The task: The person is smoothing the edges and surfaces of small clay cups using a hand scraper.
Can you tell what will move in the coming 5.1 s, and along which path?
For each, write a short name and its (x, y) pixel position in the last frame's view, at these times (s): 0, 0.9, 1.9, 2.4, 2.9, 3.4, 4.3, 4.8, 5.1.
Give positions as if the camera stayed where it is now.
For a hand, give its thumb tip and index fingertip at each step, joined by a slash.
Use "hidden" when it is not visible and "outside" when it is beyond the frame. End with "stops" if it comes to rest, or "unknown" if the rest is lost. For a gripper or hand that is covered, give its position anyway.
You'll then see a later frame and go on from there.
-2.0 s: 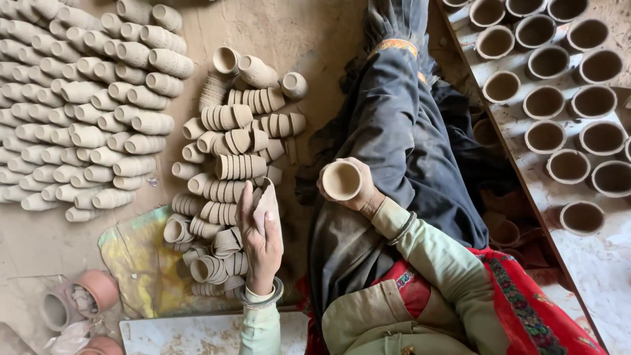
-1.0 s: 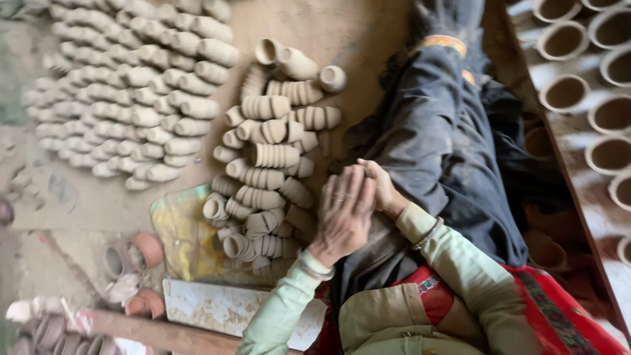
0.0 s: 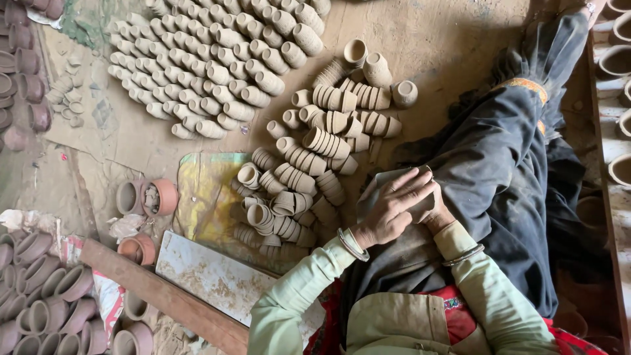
flat sandpaper scraper: (399, 195) (407, 205) (377, 205) (414, 203) (401, 197) (390, 191) (398, 205) (388, 193) (376, 193)
left hand: (410, 209)/(432, 182) (427, 219)/(426, 189) (378, 172)/(390, 167) (424, 206)/(433, 184) (418, 189)/(423, 163) (400, 180)/(402, 167) (400, 167)/(405, 148) (386, 167)/(398, 163) (379, 164)/(390, 161)
right hand: (410, 183)/(402, 175) (406, 205)/(396, 190) (385, 194)/(386, 197) (392, 200)/(381, 193) (398, 187)/(387, 189) (386, 197)/(391, 196) (390, 187)/(374, 196) (396, 191)/(391, 195) (402, 184)/(404, 175)

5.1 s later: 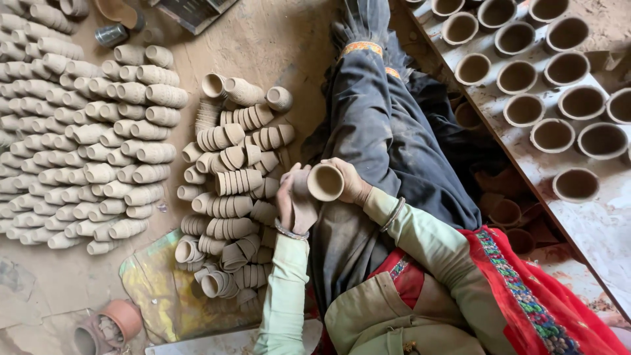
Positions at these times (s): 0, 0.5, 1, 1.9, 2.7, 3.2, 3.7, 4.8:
flat sandpaper scraper: (303, 200) (296, 204) (297, 208) (285, 201) hidden hidden (291, 197) (293, 188)
small clay cup: (325, 182) (332, 177) (309, 176) (304, 186) hidden hidden (311, 185) (313, 187)
left hand: (290, 174)/(300, 164) (276, 186)/(283, 167) (272, 191)/(280, 171) (278, 187)/(282, 164) (316, 196)/(306, 175) (314, 195)/(307, 178) (279, 186)/(288, 179) (281, 182)/(291, 165)
right hand: (320, 180)/(320, 169) (328, 154)/(317, 179) (321, 158)/(307, 164) (311, 198)/(302, 188) (314, 196)/(303, 182) (313, 194)/(305, 183) (314, 198)/(306, 188) (318, 203)/(310, 193)

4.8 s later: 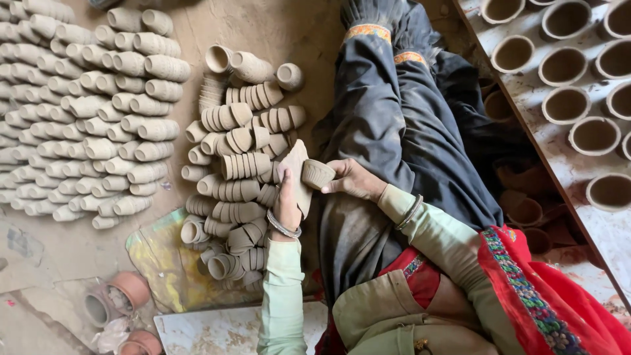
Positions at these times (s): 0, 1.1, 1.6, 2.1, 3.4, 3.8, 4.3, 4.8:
flat sandpaper scraper: (297, 177) (302, 161) (294, 164) (306, 149) (291, 170) (296, 165) (302, 148) (289, 172)
small clay cup: (317, 175) (317, 177) (316, 174) (324, 172) (321, 162) (320, 160) (323, 160) (323, 153)
left hand: (284, 170)/(295, 152) (300, 165)/(300, 153) (287, 168)/(296, 162) (315, 155)/(318, 163) (274, 172)/(280, 160) (283, 168)/(289, 155) (299, 153)/(297, 141) (267, 171)/(274, 151)
right hand: (323, 191)/(315, 181) (321, 191)/(320, 183) (324, 187)/(318, 180) (325, 185)/(324, 178) (331, 172)/(324, 163) (332, 158)/(316, 153) (335, 153)/(320, 150) (338, 142)/(325, 145)

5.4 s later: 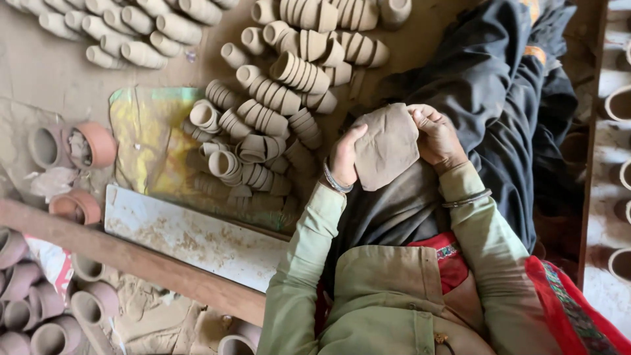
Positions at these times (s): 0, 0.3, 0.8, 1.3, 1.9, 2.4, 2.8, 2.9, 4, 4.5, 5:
flat sandpaper scraper: (385, 146) (334, 170) (288, 209) hidden hidden hidden (272, 194) (270, 186) hidden hidden hidden
small clay cup: (338, 155) (313, 174) (278, 200) (307, 193) (314, 186) (314, 183) (319, 175) (319, 175) hidden hidden hidden
left hand: (361, 125)/(377, 119) (313, 161)/(318, 176) (289, 212)/(283, 207) (313, 199)/(310, 198) (319, 204)/(314, 194) (315, 199)/(316, 203) (259, 195)/(263, 184) (261, 185)/(265, 174) unknown
right hand: (417, 111)/(406, 111) (421, 108)/(409, 104) (423, 106)/(411, 101) (429, 105)/(416, 100) (432, 104)/(419, 99) (437, 101)/(424, 97) (458, 96)/(441, 91) (494, 95)/(468, 86) outside outside outside

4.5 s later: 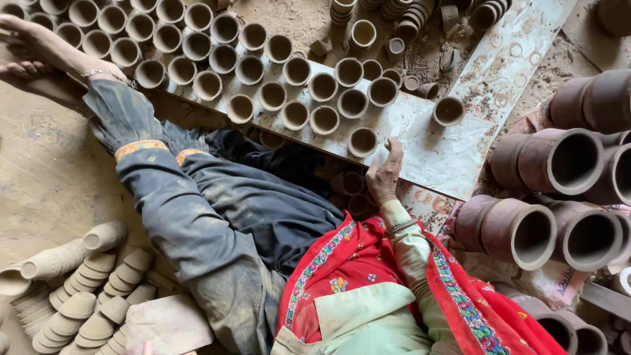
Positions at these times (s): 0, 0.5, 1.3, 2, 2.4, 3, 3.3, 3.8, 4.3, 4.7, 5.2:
rough ribbed clay cup: (384, 92) (393, 110) outside outside outside outside outside outside outside outside outside
right hand: (376, 159)/(393, 137) (392, 122)/(392, 120) outside outside outside outside outside outside outside outside (215, 336)/outside

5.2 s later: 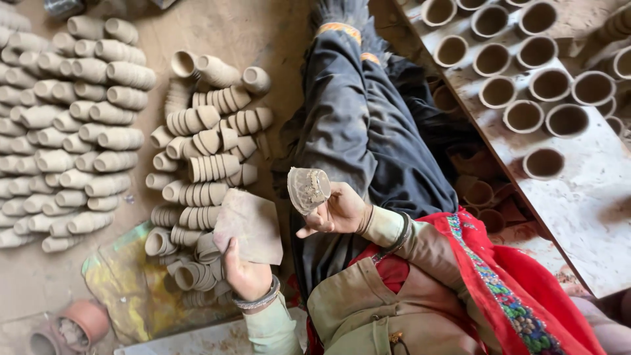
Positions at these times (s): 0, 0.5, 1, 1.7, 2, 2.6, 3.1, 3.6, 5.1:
flat sandpaper scraper: (248, 227) (251, 219) (283, 180) (276, 107) (274, 122) (269, 135) (258, 171) (270, 179) (282, 149)
rough ribbed clay cup: (309, 189) (327, 189) hidden hidden hidden hidden hidden hidden hidden
ribbed clay cup: (567, 120) (567, 120) (567, 120) (567, 120) (567, 120) (557, 122) (345, 157) (351, 159) (589, 133)
small brown clay cup: hidden outside outside outside outside outside hidden hidden (532, 137)
left hand: (232, 242)/(233, 215) (233, 233)/(235, 204) (274, 162)/(286, 152) (263, 110)/(270, 95) (258, 125)/(266, 100) (251, 138)/(260, 118) (238, 180)/(244, 157) (247, 191)/(250, 167) (260, 158)/(266, 132)
right hand: (316, 186)/(301, 206) (334, 174)/(313, 200) (363, 152)/(352, 151) (461, 170)/(458, 168) (521, 153)/(530, 152) (554, 133)/(554, 135) (365, 160)/(349, 176) (367, 155)/(347, 168) (507, 165)/(517, 155)

